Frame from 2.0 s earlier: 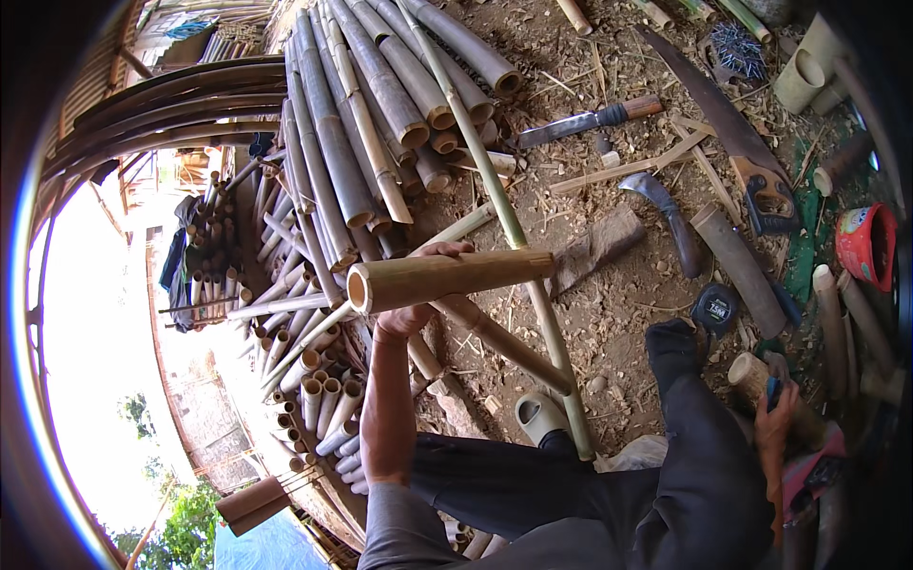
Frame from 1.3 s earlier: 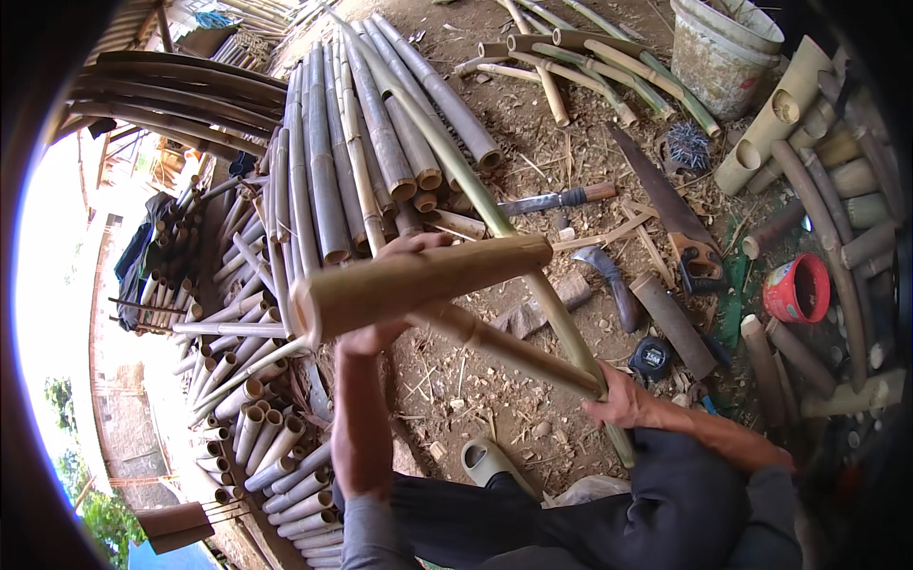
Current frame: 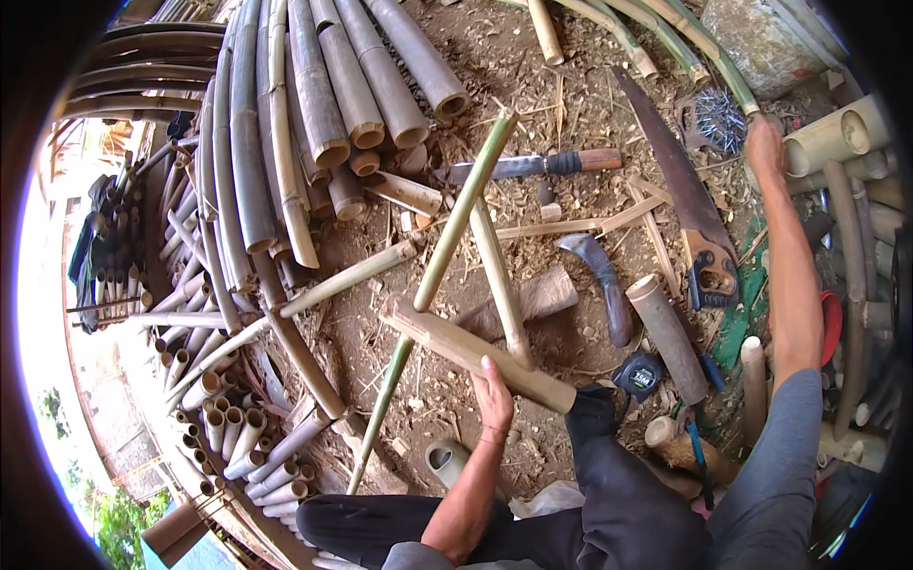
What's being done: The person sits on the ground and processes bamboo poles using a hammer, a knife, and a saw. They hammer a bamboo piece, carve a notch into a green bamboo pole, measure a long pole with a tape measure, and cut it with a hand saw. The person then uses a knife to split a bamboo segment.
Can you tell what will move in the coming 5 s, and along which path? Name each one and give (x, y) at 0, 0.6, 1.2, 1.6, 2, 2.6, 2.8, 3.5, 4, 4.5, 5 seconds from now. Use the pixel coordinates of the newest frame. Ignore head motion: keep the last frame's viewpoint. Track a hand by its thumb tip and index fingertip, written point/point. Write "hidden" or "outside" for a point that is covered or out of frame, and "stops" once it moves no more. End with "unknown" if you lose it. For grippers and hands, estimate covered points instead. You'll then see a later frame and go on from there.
claw hammer with blue handle: (698, 449) (698, 449) (698, 449) (698, 449) (697, 459) (631, 388) (617, 375) (595, 372) (618, 345) (595, 370) (629, 360)
left hand: (490, 357)/(492, 353) (634, 379)/(631, 355) (560, 364)/(555, 357) (508, 331)/(504, 316) (511, 331)/(508, 324) (529, 339)/(525, 332) (530, 340)/(528, 336) (529, 342)/(526, 335) (492, 366)/(516, 324) (495, 360)/(519, 325) (495, 360)/(520, 325)
right hand: (755, 122)/(759, 122) (683, 331)/(666, 350) (645, 414)/(654, 396) (696, 444)/(712, 427) (696, 460)/(707, 446) (630, 412)/(631, 374) (618, 396)/(618, 355) (607, 385)/(597, 351) (622, 371)/(626, 331) (619, 383)/(616, 346) (635, 374)/(648, 336)

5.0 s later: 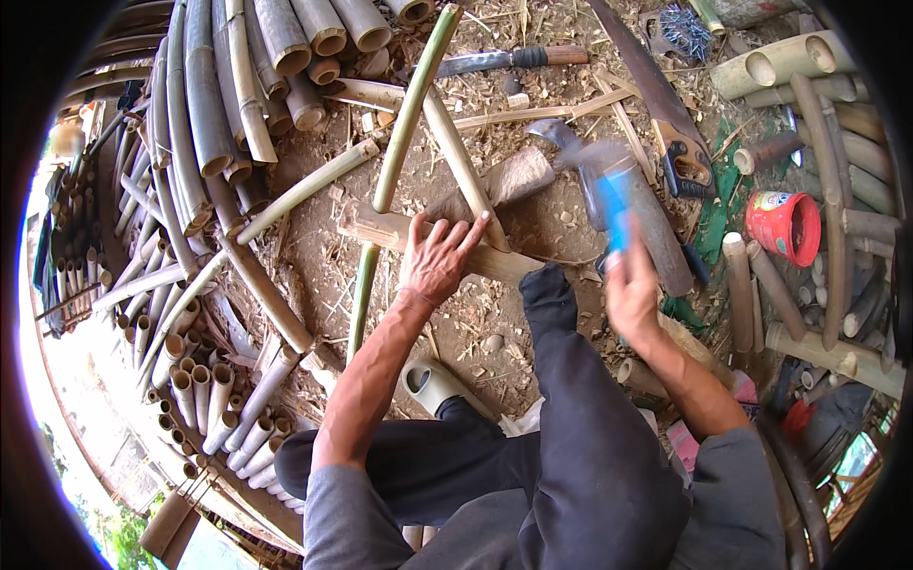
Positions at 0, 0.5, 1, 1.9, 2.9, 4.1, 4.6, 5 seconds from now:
bamboo frame with green pole, thick crosspiece and brace: (445, 248) (443, 248) (444, 246) (421, 232) (400, 311) (421, 249) stops
claw hammer with blue handle: (615, 207) (572, 245) (549, 261) hidden (711, 349) stops
curved knife with dark wooden handle: (573, 152) (573, 152) (573, 152) (573, 152) (594, 177) (544, 204) (543, 196) (565, 189)
left hand: (462, 259)/(485, 213) (462, 264)/(484, 215) (463, 265)/(486, 214) (438, 256)/(408, 204) (384, 254)/(344, 243) (506, 226)/(510, 169) (514, 216)/(504, 175) (517, 206)/(503, 180)
right hand: (616, 250)/(625, 208) (597, 281)/(592, 241) (572, 307)/(565, 265) (682, 360)/(696, 344) (581, 209)/(603, 168) (526, 250)/(527, 250) (530, 244)/(530, 245) (556, 234)/(547, 239)

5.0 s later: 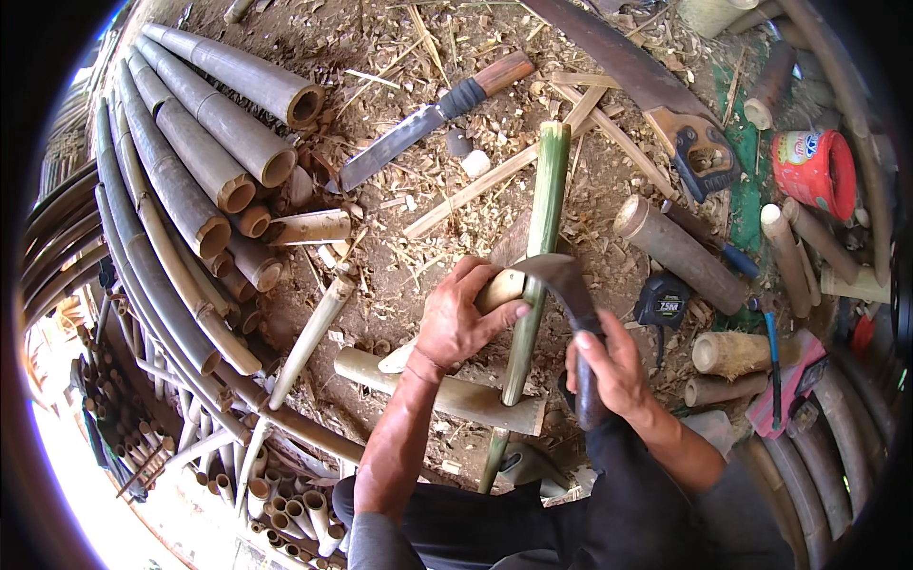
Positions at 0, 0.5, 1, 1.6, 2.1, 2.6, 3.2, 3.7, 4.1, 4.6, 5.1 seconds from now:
bamboo frame with green pole, thick crosspiece and brace: (445, 393) (375, 432) (417, 451) (416, 447) (268, 411) (299, 403) (357, 558) (363, 550) (399, 515) (402, 522) (398, 512)
curved knife with dark wooden handle: (579, 313) (748, 382) (700, 482) outside outside outside (601, 423) (592, 438) hidden outside outside
left hand: (528, 308)/(500, 272) (441, 323)/(422, 296) (464, 382)/(405, 389) (448, 428)/(429, 440) (335, 432)/(269, 418) (457, 440)/(450, 434) (507, 564)/(492, 543) (524, 558)/(511, 536) (568, 550)/(549, 523) (571, 554)/(561, 535) (561, 552)/(565, 537)
right hand: (583, 334)/(574, 327) (747, 321)/(737, 302) (704, 292)/(704, 260) (566, 315)/(503, 307) (566, 429)/(558, 404) (535, 421)/(510, 411) (613, 279)/(595, 278) (602, 274)/(584, 232) unknown

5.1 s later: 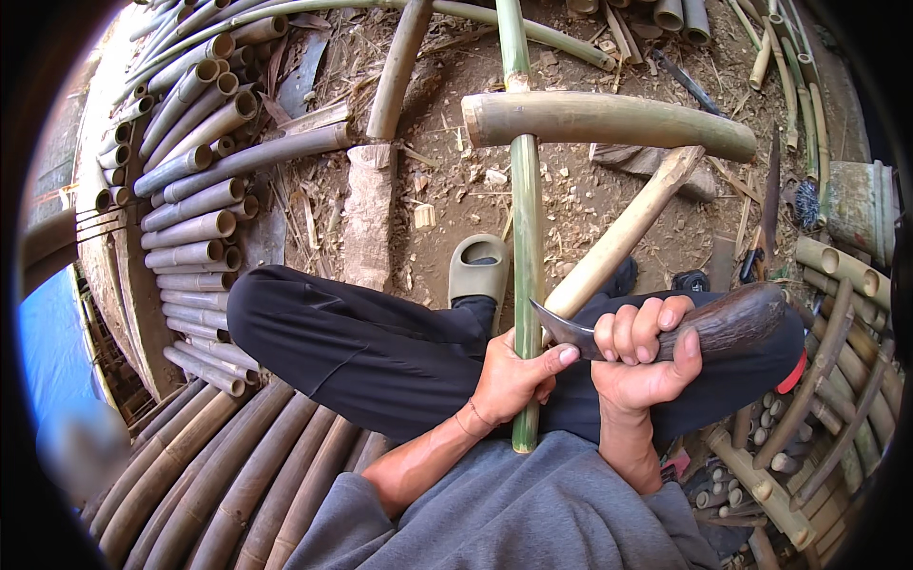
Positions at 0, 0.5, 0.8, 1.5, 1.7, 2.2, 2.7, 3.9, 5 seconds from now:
bamboo frame with green pole, thick crosspiece and brace: (609, 118) (610, 118) (611, 118) (608, 117) (607, 116) (603, 116) (611, 114) (586, 119) (519, 96)
curved knife with dark wooden handle: (659, 332) (657, 330) (657, 327) (647, 317) (635, 313) (658, 343) (656, 335) (687, 335) (737, 276)
left hand: (574, 349)/(557, 349) (572, 347)/(556, 345) (570, 346)/(556, 344) (565, 341)/(556, 342) (563, 344)/(556, 343) (573, 348)/(554, 342) (569, 345)/(554, 339) (577, 338)/(557, 326) (498, 309)/(481, 287)
right hand: (696, 335)/(667, 324) (693, 327)/(665, 321) (692, 323)/(664, 318) (682, 310)/(657, 307) (673, 310)/(645, 305) (695, 350)/(664, 335) (686, 337)/(660, 329) (745, 342)/(721, 316) (740, 329)/(732, 261)

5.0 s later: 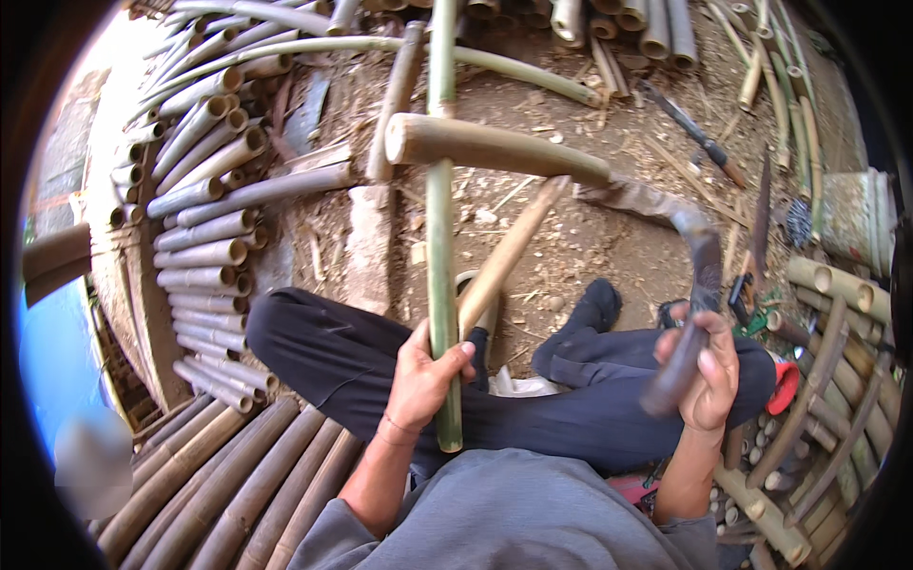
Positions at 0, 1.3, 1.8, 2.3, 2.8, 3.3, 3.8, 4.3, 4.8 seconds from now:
bamboo frame with green pole, thick crosspiece and brace: (499, 148) (473, 141) stops
curved knife with dark wooden handle: (695, 316) (594, 261) (573, 331) (563, 329) (554, 331) (557, 324) (557, 311) (556, 321) (552, 321)
left hand: (479, 345)/(466, 324) (490, 349)/(475, 309) (502, 338)/(473, 303) (498, 325)/(474, 309) (498, 320)/(478, 320) (497, 319)/(476, 318) (506, 327)/(476, 310) (498, 323)/(482, 306) (500, 317)/(485, 317)
right hand: (703, 363)/(700, 298) (598, 228)/(573, 245) (545, 311)/(545, 310) (528, 314)/(535, 317) (530, 313)/(533, 317) (527, 308)/(533, 314) (531, 288)/(536, 296) (524, 305)/(530, 312) (528, 304)/(531, 309)

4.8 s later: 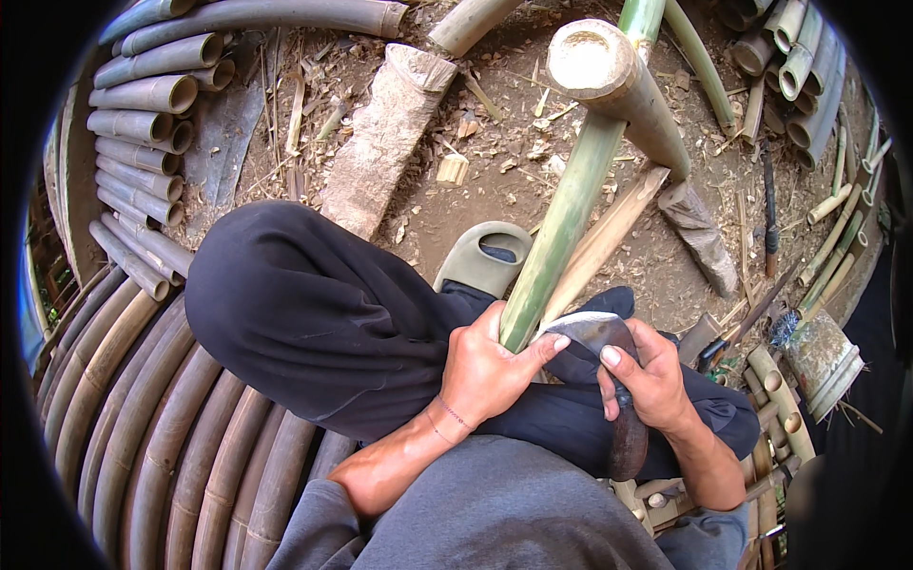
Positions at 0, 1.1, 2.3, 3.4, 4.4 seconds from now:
bamboo frame with green pole, thick crosspiece and brace: (628, 98) (707, 149) (649, 118) (629, 112) (680, 131)
curved knife with dark wooden handle: (622, 380) (652, 424) (675, 389) (668, 380) (717, 413)
left hand: (560, 338)/(532, 318) (614, 478)/(607, 429) (583, 365)/(554, 365) (576, 363)/(548, 364) (624, 364)/(605, 354)
right hand: (607, 350)/(596, 343) (664, 437)/(727, 413) (695, 387)/(682, 383) (687, 379)/(676, 374) (733, 420)/(723, 407)

